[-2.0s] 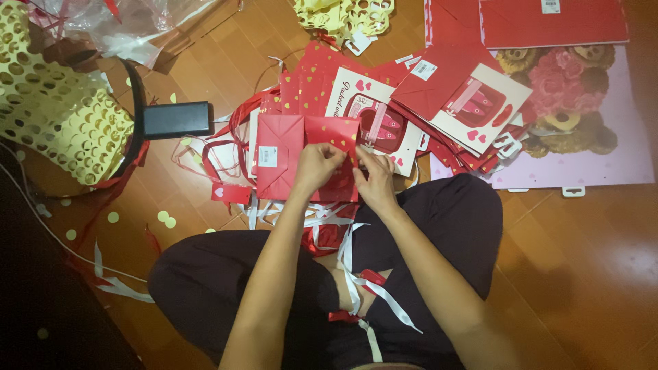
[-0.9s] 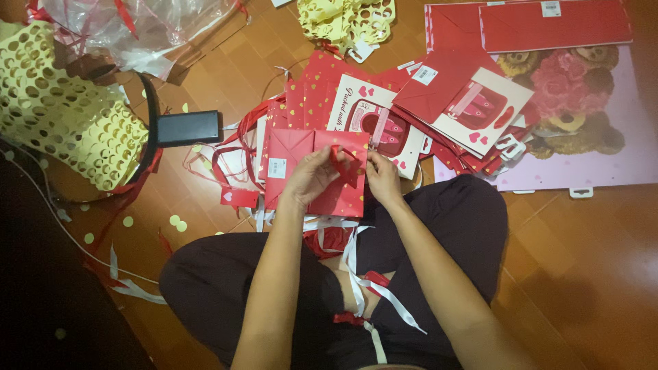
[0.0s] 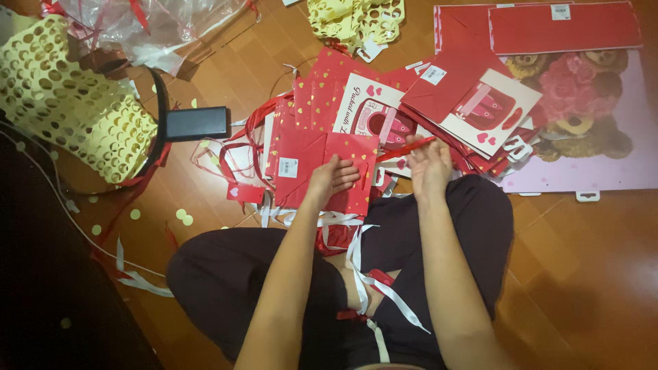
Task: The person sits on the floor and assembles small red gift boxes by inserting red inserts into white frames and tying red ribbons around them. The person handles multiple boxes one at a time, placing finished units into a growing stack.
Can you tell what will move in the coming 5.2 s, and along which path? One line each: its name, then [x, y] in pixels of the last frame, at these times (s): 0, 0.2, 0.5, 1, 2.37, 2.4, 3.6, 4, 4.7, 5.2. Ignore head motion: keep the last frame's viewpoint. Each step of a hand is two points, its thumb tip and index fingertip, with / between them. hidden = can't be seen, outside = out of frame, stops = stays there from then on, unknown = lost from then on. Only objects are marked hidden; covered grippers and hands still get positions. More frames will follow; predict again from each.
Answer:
red gift bag with gold hearts: [324, 171] [322, 170] [318, 171] [315, 179] [476, 113] [479, 113] [454, 115] stops
cream 'Packed with Love' gift bag: [380, 123] [380, 123] [380, 123] [380, 123] [380, 123] [380, 123] [362, 133] [338, 157] [301, 170] [297, 169]
stack of red heart-patterned gift bags: [320, 97] [320, 97] [320, 97] [320, 97] [320, 97] [320, 97] [300, 120] [289, 129] [305, 119] [305, 119]
red ribbon: [401, 151] [397, 157] [383, 169] hidden [523, 117] [523, 117] [503, 122] stops
left hand: [336, 154]/[352, 162] [370, 181]/[353, 166] [360, 175]/[345, 160] [356, 187]/[351, 154] [342, 175]/[338, 160] [344, 177]/[341, 161] [301, 146]/[298, 144] [305, 162]/[292, 143] [356, 185]/[338, 149] [345, 179]/[333, 156]
right hand: [436, 143]/[430, 141] [419, 143]/[412, 142] [402, 145]/[396, 144] [351, 188]/[345, 178] [500, 147]/[553, 121] [504, 144]/[557, 120] [369, 180]/[351, 144] [340, 203]/[322, 184] [359, 182]/[352, 154] [378, 168]/[368, 162]

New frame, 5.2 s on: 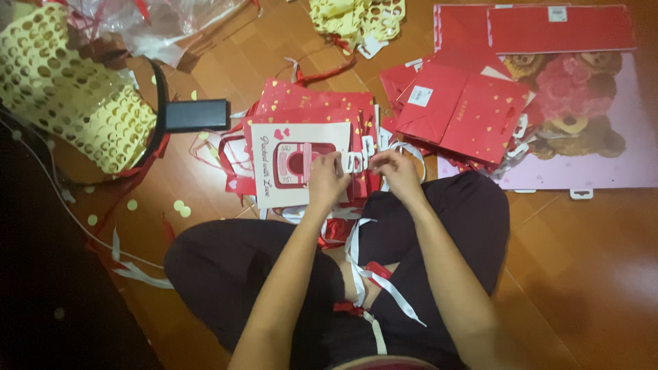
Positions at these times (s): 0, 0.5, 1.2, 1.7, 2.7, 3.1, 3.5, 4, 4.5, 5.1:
cream 'Packed with Love' gift bag: [301, 164] [302, 165] [301, 166] [301, 167] [312, 163] [310, 159] [311, 161] stops
red ribbon: hidden hidden hidden hidden hidden hidden [336, 227] [321, 226] [343, 177] [342, 166]
left hand: [348, 176]/[337, 152] [347, 176]/[339, 158] [345, 176]/[339, 157] [343, 176]/[338, 161] [348, 174]/[350, 171] [345, 173]/[344, 173] [342, 177]/[341, 180] [351, 220]/[348, 217] [330, 174]/[328, 170] [334, 169]/[332, 167]
right hand: [381, 166]/[371, 159] [338, 239]/[330, 233] [389, 158]/[386, 150] [347, 200]/[343, 197] [355, 176]/[356, 172] [359, 167]/[362, 154] [351, 176]/[349, 172] [352, 174]/[352, 171] [358, 171]/[357, 169] [358, 170]/[355, 167]

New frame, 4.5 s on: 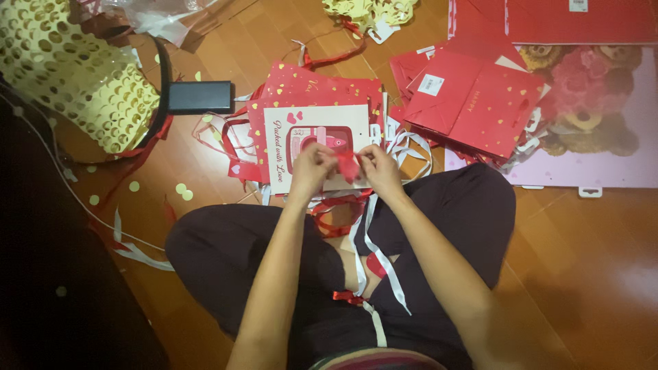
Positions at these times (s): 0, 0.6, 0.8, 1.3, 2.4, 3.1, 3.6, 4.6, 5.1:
cream 'Packed with Love' gift bag: [318, 148] [319, 147] [319, 147] [319, 147] [316, 148] [317, 153] [314, 157] [315, 162] [315, 165]
red ribbon: [347, 164] [346, 153] [346, 154] [351, 162] [358, 174] [344, 161] [334, 151] [346, 176] [354, 186]
left hand: [334, 160]/[332, 156] [337, 156]/[335, 153] [337, 157]/[336, 154] [343, 163]/[341, 161] [359, 163]/[357, 159] [365, 163]/[360, 161] [295, 130]/[299, 131] [329, 131]/[332, 124] [351, 150]/[348, 151]
right hand: [362, 159]/[361, 157] [362, 158]/[359, 154] [363, 157]/[360, 154] [363, 159]/[360, 149] [367, 162]/[365, 148] [367, 167]/[359, 150] [362, 169]/[358, 162] [375, 153]/[368, 156] [372, 161]/[369, 151]

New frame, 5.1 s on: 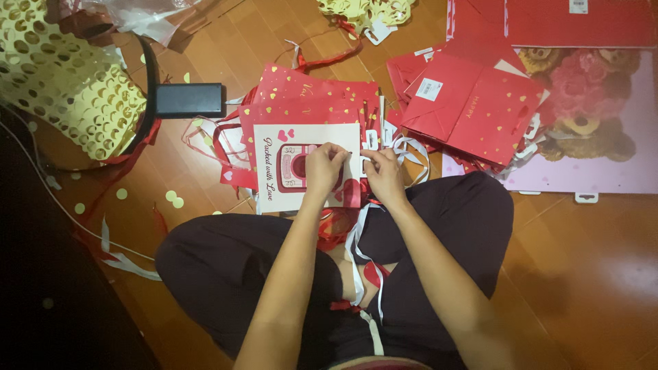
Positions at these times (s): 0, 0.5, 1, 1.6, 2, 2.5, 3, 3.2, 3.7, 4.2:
cream 'Packed with Love' gift bag: [307, 168] [308, 168] [316, 174] [316, 173] [316, 173] [316, 172] [315, 166] [310, 165] [310, 160] [312, 192]
red ribbon: [349, 189] [348, 193] [353, 202] [351, 200] [351, 197] [382, 150] [386, 151] [369, 161] [356, 170] [330, 187]
left hand: [345, 152]/[342, 153] [350, 155]/[346, 155] [352, 160]/[353, 162] [342, 150]/[351, 160] [323, 144]/[349, 156] [350, 152]/[353, 162] [365, 178]/[349, 159] [354, 169]/[347, 151] [356, 182]/[350, 136] [303, 199]/[311, 166]
right hand: [366, 162]/[363, 152] [364, 168]/[361, 152] [364, 165]/[359, 158] [364, 164]/[363, 161] [380, 150]/[373, 151] [410, 138]/[403, 135] [413, 136]/[405, 135] [386, 148]/[377, 153] [346, 176]/[343, 144] [363, 206]/[353, 177]

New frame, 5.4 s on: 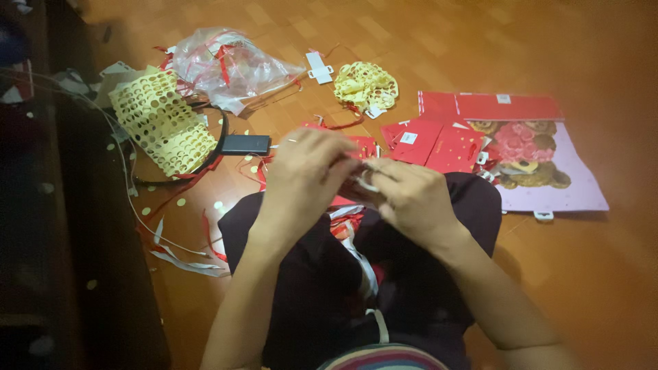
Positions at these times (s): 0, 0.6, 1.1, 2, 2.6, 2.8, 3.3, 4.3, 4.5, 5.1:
cream 'Packed with Love' gift bag: [347, 183] [329, 176] [309, 181] [309, 175] [314, 175] [312, 175] [306, 155] [315, 170] stops
white ribbon: hidden hidden hidden [390, 178] [390, 178] [390, 178] [379, 180] [361, 190] [355, 205] [353, 204]
left hand: [352, 160]/[350, 148] [348, 180]/[347, 173] [353, 189]/[330, 160] [342, 177]/[334, 181] [342, 178]/[339, 181] [341, 178]/[337, 183] [332, 158]/[330, 160] [339, 180]/[341, 180] stops
right hand: [379, 193]/[369, 173] [378, 159]/[368, 167] [346, 170]/[338, 171] [342, 223]/[344, 220] [354, 172]/[352, 170] [358, 168]/[358, 172] [381, 170]/[381, 168] [357, 150]/[350, 151] [348, 171]/[351, 172] [347, 173]/[349, 173]

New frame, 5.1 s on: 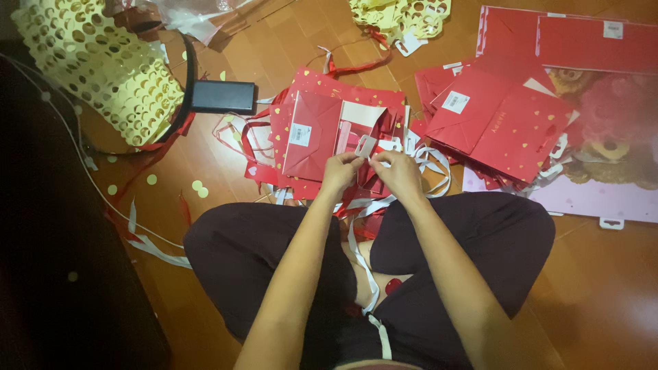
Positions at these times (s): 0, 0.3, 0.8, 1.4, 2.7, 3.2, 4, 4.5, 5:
white ribbon: [377, 203] [376, 204] [375, 205] [375, 204] [367, 201] [368, 189] [354, 150] [354, 154] [361, 156]
left hand: [362, 159]/[365, 158] [365, 160]/[368, 160] [373, 165]/[372, 159] [366, 171]/[369, 159] [366, 166]/[364, 161] [371, 162]/[365, 166] [326, 128]/[328, 133] [329, 129]/[336, 129] [345, 133]/[344, 120]
right hand: [373, 162]/[376, 159] [374, 169]/[376, 167] [382, 166]/[381, 162] [381, 166]/[378, 168] [374, 167]/[374, 170] [376, 166]/[375, 168] [369, 166]/[371, 158] [372, 159]/[379, 146] [382, 156]/[396, 148]

